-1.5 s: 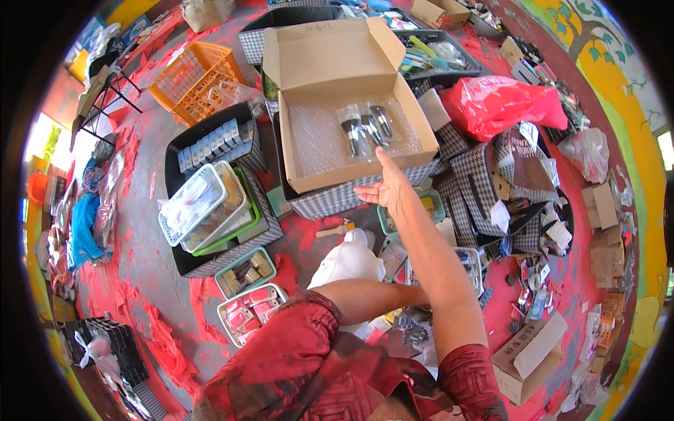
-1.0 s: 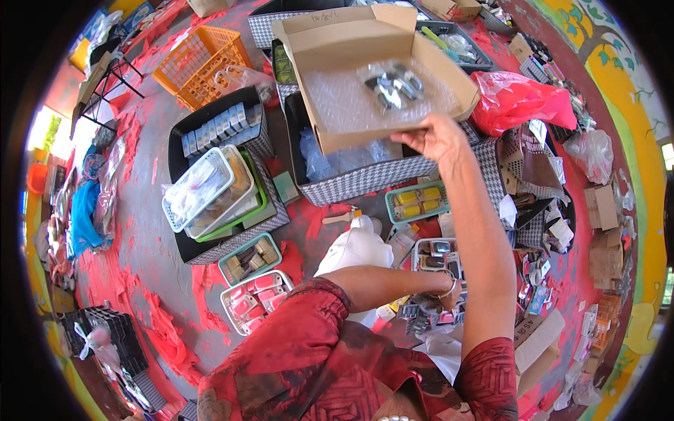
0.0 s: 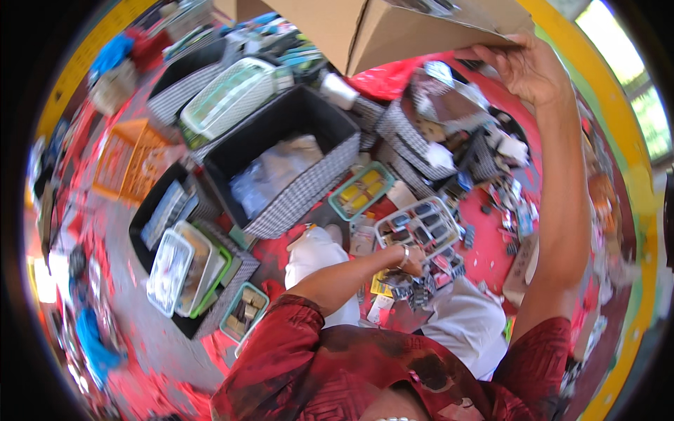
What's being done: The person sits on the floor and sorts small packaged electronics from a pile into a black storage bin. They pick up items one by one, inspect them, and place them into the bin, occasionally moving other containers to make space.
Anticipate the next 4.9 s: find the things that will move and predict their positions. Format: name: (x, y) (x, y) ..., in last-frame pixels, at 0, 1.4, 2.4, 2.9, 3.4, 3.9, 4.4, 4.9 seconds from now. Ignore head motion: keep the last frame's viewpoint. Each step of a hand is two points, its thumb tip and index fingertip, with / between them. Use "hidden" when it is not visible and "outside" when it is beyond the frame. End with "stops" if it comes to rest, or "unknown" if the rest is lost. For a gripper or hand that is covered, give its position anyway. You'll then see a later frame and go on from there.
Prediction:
open cardboard box with bubble wrap: (405, 26) (518, 231) (494, 241) stops
grey cleaning rag: (400, 276) (399, 278) (422, 259) (443, 233) (454, 251) (442, 258) (434, 260) (436, 261)
bunch of clear plastic bags: (274, 174) (274, 174) (274, 174) (274, 174) (274, 174) (274, 174) (281, 173) (264, 153)
left hand: (414, 276)/(414, 271) (402, 287)/(399, 283) (428, 265)/(428, 258) (440, 204)/(459, 222) (314, 180)/(304, 160) (266, 213)/(276, 173) (276, 204)/(278, 186) (253, 154)/(246, 140)
right hand: (505, 35)/(474, 34) (514, 274)/(509, 268) (503, 286)/(500, 283) (439, 247)/(447, 218) (464, 233)/(451, 235) (450, 246)/(440, 249) stops

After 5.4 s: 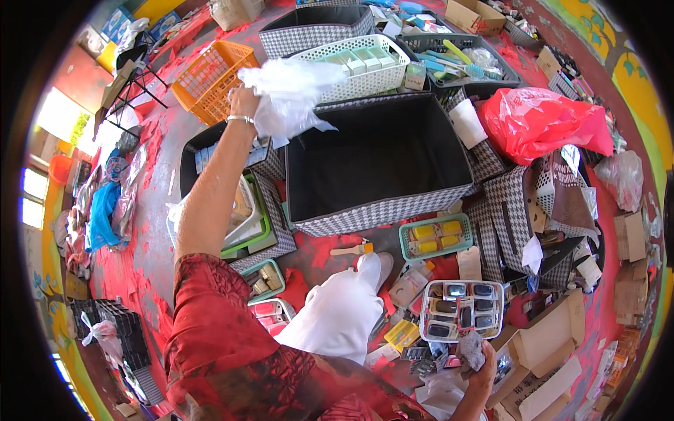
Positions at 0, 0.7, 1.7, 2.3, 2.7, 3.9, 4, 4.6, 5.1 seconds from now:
grey cleaning rag: (471, 350) (467, 349) (470, 353) (502, 360) (460, 342) (414, 307) (394, 339) hidden hidden
bunch of clear plastic bags: (286, 95) (313, 58) (310, 58) (316, 66) stops
left hand: (267, 91)/(268, 86) (329, 61)/(314, 55) (298, 40)/(291, 40) (301, 39)/(304, 40) (472, 321)/(466, 323) (429, 303)/(429, 300) (412, 340)/(414, 335) (393, 353)/(403, 349) (394, 364)/(403, 361)
right hand: (486, 345)/(479, 341) (484, 341)/(473, 338) (486, 346)/(476, 341) (514, 358)/(510, 348) (474, 343)/(482, 326) (479, 319)/(464, 319) (476, 287)/(458, 290) (388, 200)/(395, 195) (373, 241)/(373, 227)

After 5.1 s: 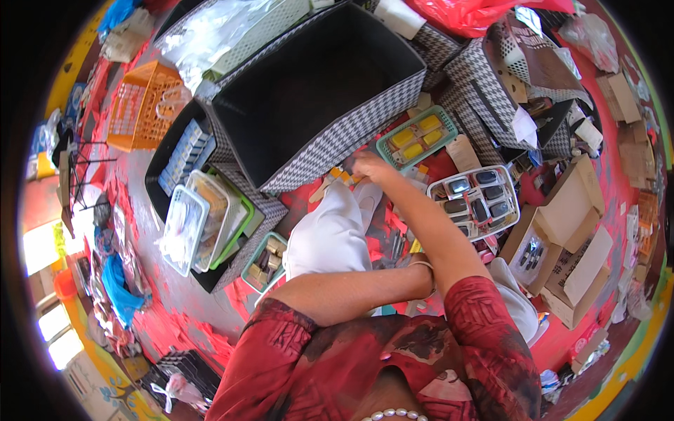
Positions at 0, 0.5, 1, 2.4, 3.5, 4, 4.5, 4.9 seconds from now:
grey cleaning rag: hidden hidden (415, 276) (390, 277) hidden hidden hidden hidden
houndstooth storage bin with black lining: (319, 97) (312, 97) (315, 106) (316, 105) (328, 121) (339, 133) (329, 125) (333, 127)
left hand: (425, 285)/(433, 277) (419, 298)/(426, 291) (433, 307)/(439, 301) (416, 311)/(419, 304) (442, 293)/(443, 289) (446, 290)/(449, 287) (436, 290)/(438, 287) (430, 296)/(435, 288)
right hand: (354, 169)/(348, 156) (347, 157)/(341, 138) (367, 161)/(368, 161) (357, 178)/(362, 180) (397, 174)/(390, 154) (382, 170)/(377, 171) (366, 171)/(359, 166) (366, 171)/(366, 171)

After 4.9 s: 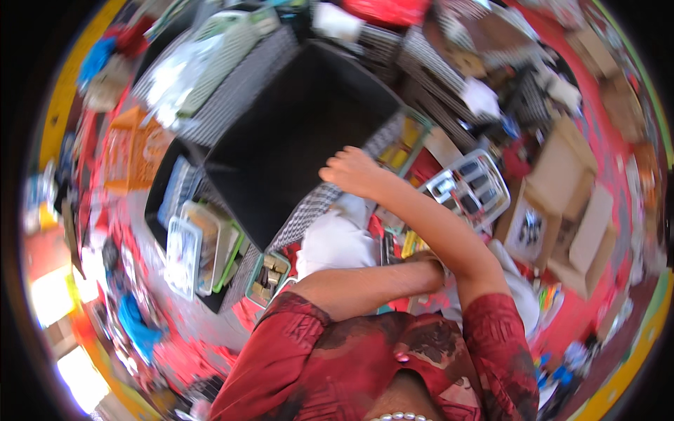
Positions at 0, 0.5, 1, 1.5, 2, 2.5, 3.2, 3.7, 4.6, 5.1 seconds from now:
black item on yellowish blister card: hidden (446, 210) (446, 210) (446, 210) (446, 214) (487, 175) (285, 196) (300, 210) stops
black item on white and red blister card: hidden (471, 204) (469, 203) (461, 201) (462, 200) (485, 166) (275, 195) (269, 169) (287, 191) (293, 201)
left hand: (425, 288)/(431, 280) (415, 282)/(418, 277) (418, 285)/(422, 279) (412, 287)/(416, 280) (413, 287)/(417, 279) (429, 291)/(432, 283) (460, 287)/(465, 279) (458, 289)/(465, 279) (430, 284)/(437, 273) (425, 286)/(432, 275)
right hand: (335, 178)/(336, 178) (507, 195)/(505, 198) (463, 211)/(472, 197) (459, 212)/(464, 197) (457, 222)/(455, 209) (478, 188)/(480, 179) (304, 187)/(295, 181) (288, 183)/(286, 159) (305, 199)/(293, 176) (311, 197)/(292, 199)

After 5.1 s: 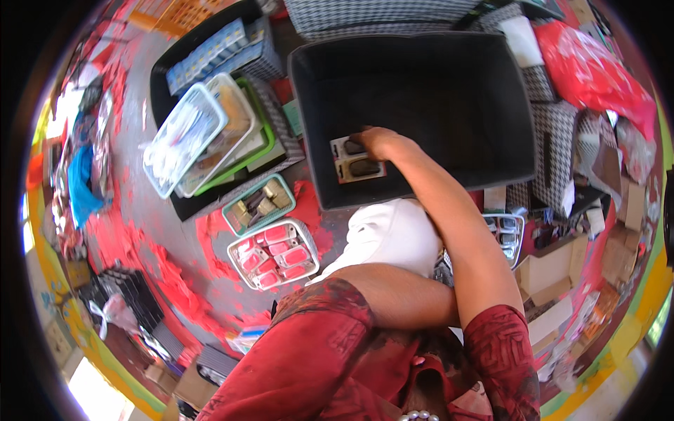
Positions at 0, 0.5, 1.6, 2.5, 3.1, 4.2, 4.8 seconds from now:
white plastic basket: (495, 240) (495, 240) (476, 242) (578, 198) (577, 95) (527, 272) (500, 269)
left hand: (433, 302)/(439, 294) (436, 311)/(440, 302) (420, 296)/(425, 291) unknown
right hand: (374, 155)/(349, 141) (556, 231)/(550, 225) (476, 264)/(479, 260) (617, 200)/(610, 187) (544, 55)/(565, 14) (537, 303)/(536, 304) (527, 174)/(525, 167)

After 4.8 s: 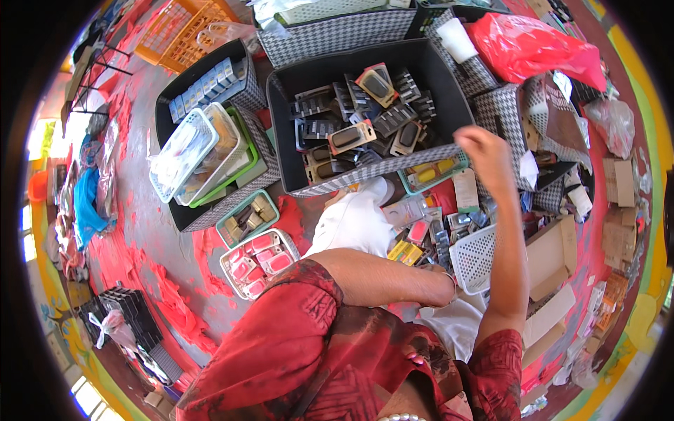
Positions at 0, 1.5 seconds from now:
black item on red-edged blister card: (377, 85) (380, 108)
right hand: (464, 143)/(463, 139) (384, 122)/(381, 97)

